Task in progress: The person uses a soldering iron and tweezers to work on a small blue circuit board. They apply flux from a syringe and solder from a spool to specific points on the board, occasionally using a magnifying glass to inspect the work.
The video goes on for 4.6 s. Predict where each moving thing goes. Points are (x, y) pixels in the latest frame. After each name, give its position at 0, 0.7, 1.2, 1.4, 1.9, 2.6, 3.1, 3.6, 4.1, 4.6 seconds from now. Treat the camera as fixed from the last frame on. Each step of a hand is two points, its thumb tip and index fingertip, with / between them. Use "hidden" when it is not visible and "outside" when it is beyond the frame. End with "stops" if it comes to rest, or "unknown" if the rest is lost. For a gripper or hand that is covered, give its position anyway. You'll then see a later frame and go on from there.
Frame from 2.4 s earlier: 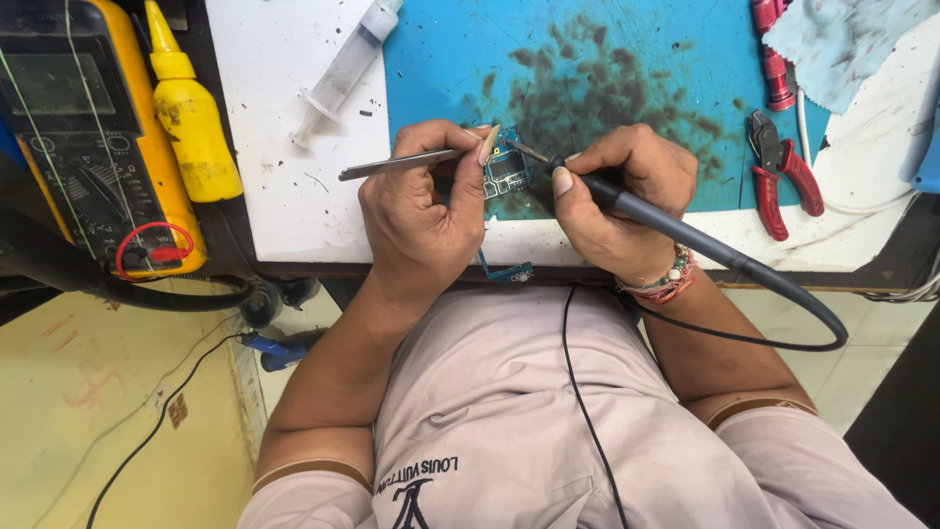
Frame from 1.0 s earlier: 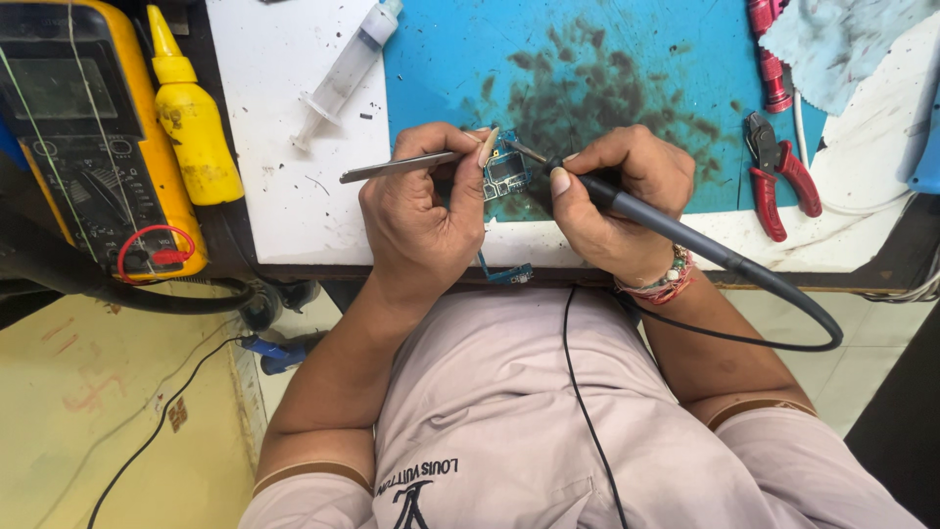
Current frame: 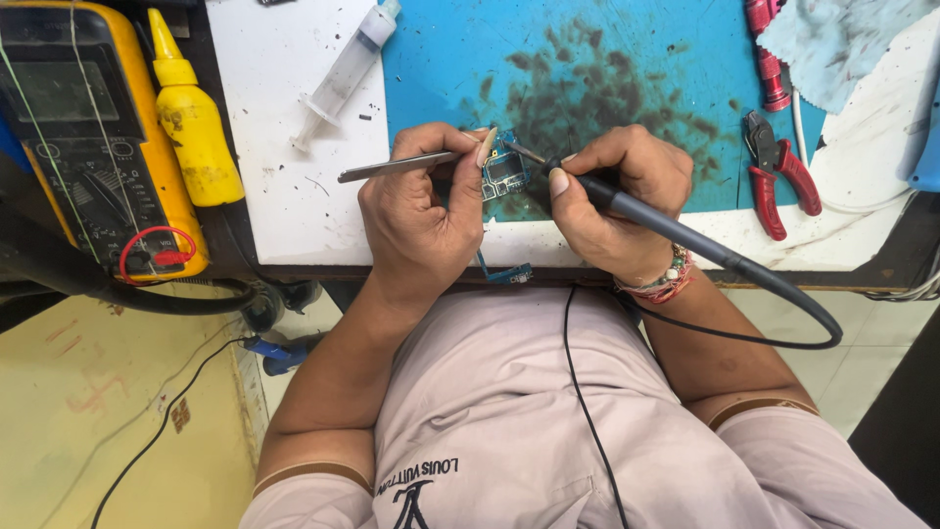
black soldering iron: (646, 215) (616, 159) (614, 108) stops
metal tweezers: (411, 163) (409, 161) (542, 229) (639, 255) (644, 227) (638, 184) (638, 182) (629, 180) (611, 187) (590, 208)
clear flux syringe: (347, 71) (347, 71) (347, 71) (347, 71) (395, 98) (448, 139) (453, 142) (455, 145) (345, 82) (336, 85)
left hand: (478, 146)/(466, 139) (480, 146)/(463, 133) (544, 243)/(533, 210) (538, 260)/(528, 222) (399, 117)/(383, 76) (436, 144)/(437, 118) (437, 146)/(440, 120) (441, 150)/(441, 121) (359, 112)/(323, 58) (508, 190)/(486, 131)
right hand: (560, 170)/(582, 169) (578, 143)/(581, 104) (558, 258)/(580, 192) (584, 241)/(588, 223) (578, 208)/(595, 179) (582, 176)/(588, 142) (583, 171)/(587, 141) (597, 182)/(601, 143) (575, 176)/(576, 143) (547, 178)/(548, 163)

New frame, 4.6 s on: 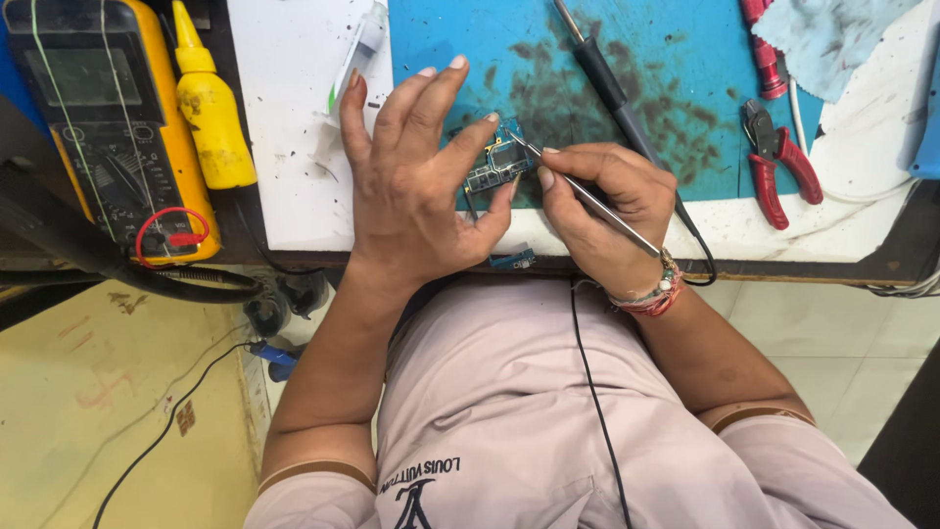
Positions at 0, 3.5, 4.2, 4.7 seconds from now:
metal tweezers: (590, 200) (425, 130) (427, 138) (427, 137)
left hand: (509, 182)/(488, 123) (477, 142)/(457, 123) stops

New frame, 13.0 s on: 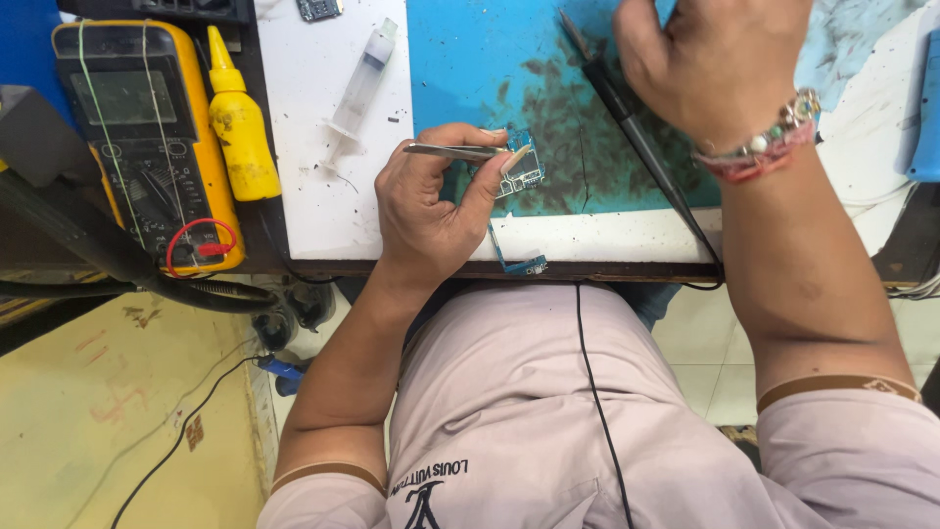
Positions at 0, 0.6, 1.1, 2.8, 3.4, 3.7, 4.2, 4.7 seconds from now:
black soldering iron: (615, 106) (628, 101) (640, 122) (843, 94) (732, 151) (673, 174) (681, 140) (645, 76)
metal tweezers: (458, 150) (456, 157) (421, 158) (415, 154) (411, 150) (411, 149) (424, 153) (430, 153)
left hand: (507, 156)/(493, 143) (507, 155)/(490, 145) (481, 152)/(475, 146) (487, 153)/(470, 132) (481, 148)/(464, 125) (484, 149)/(464, 126) (494, 153)/(475, 130) (497, 152)/(481, 129)
right hand: (659, 5)/outside (634, 134)/(656, 119) (692, 160)/(642, 137) outside (708, 137)/(726, 94) (635, 145)/(654, 113) (630, 104)/(637, 61) (582, 60)/outside

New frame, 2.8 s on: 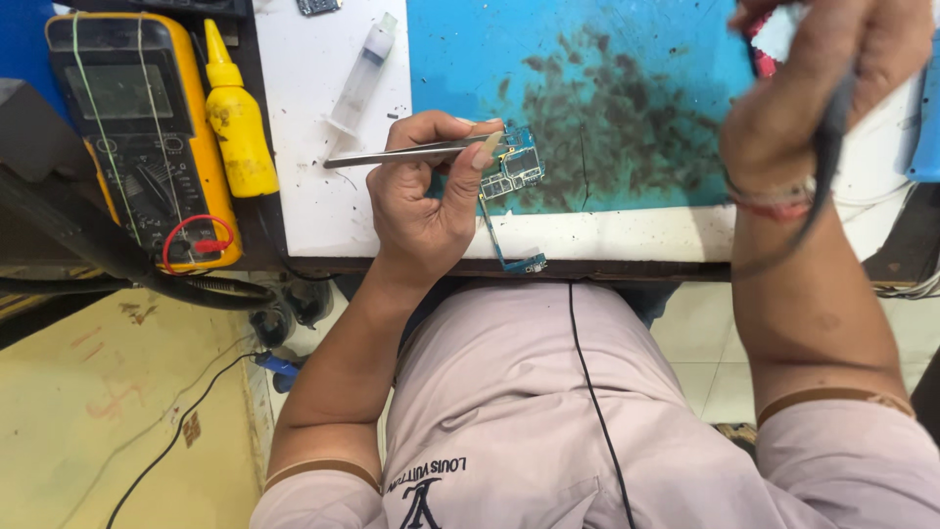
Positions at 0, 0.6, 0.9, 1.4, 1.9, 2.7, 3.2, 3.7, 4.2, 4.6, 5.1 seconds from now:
black soldering iron: (837, 96) (727, 152) (669, 175) (676, 141) (641, 77) (651, 186) (641, 196) (629, 209) stops
metal tweezers: (411, 153) (408, 149) (407, 148) (420, 152) (426, 152) (405, 169) (410, 190) (426, 168) stops
left hand: (483, 152)/(466, 131) (477, 147)/(461, 124) (480, 148)/(461, 126) (490, 152)/(471, 129) (493, 152)/(477, 129) (456, 134)/(439, 110) (465, 141)/(461, 119) (493, 144)/(484, 130) stops
right hand: outside (703, 138)/(721, 95) (631, 146)/(650, 114) (625, 104)/(633, 62) (578, 60)/outside (603, 153)/(623, 130) (589, 153)/(606, 130) (575, 165)/(593, 152) (573, 172)/(592, 161) stops

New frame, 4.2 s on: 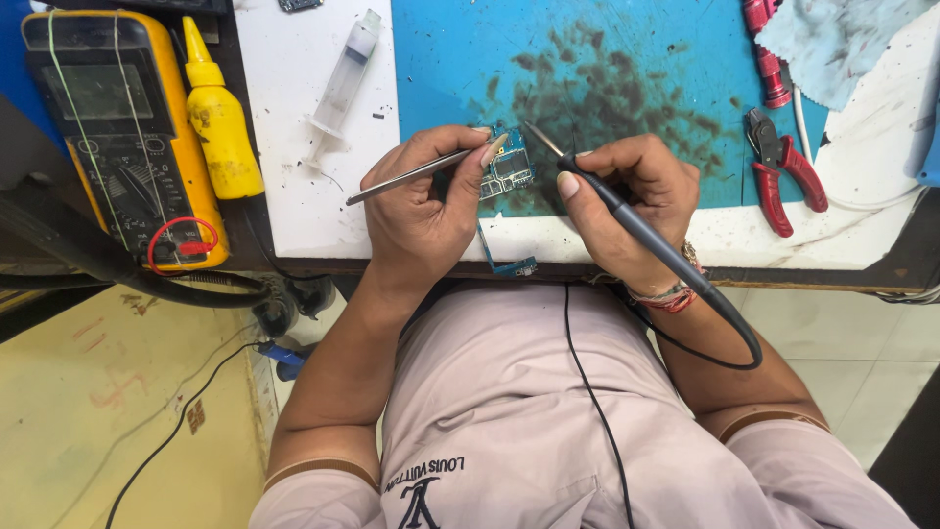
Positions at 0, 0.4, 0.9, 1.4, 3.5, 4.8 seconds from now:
black soldering iron: (624, 215) (625, 217) (625, 218) (625, 218) hidden (625, 238)

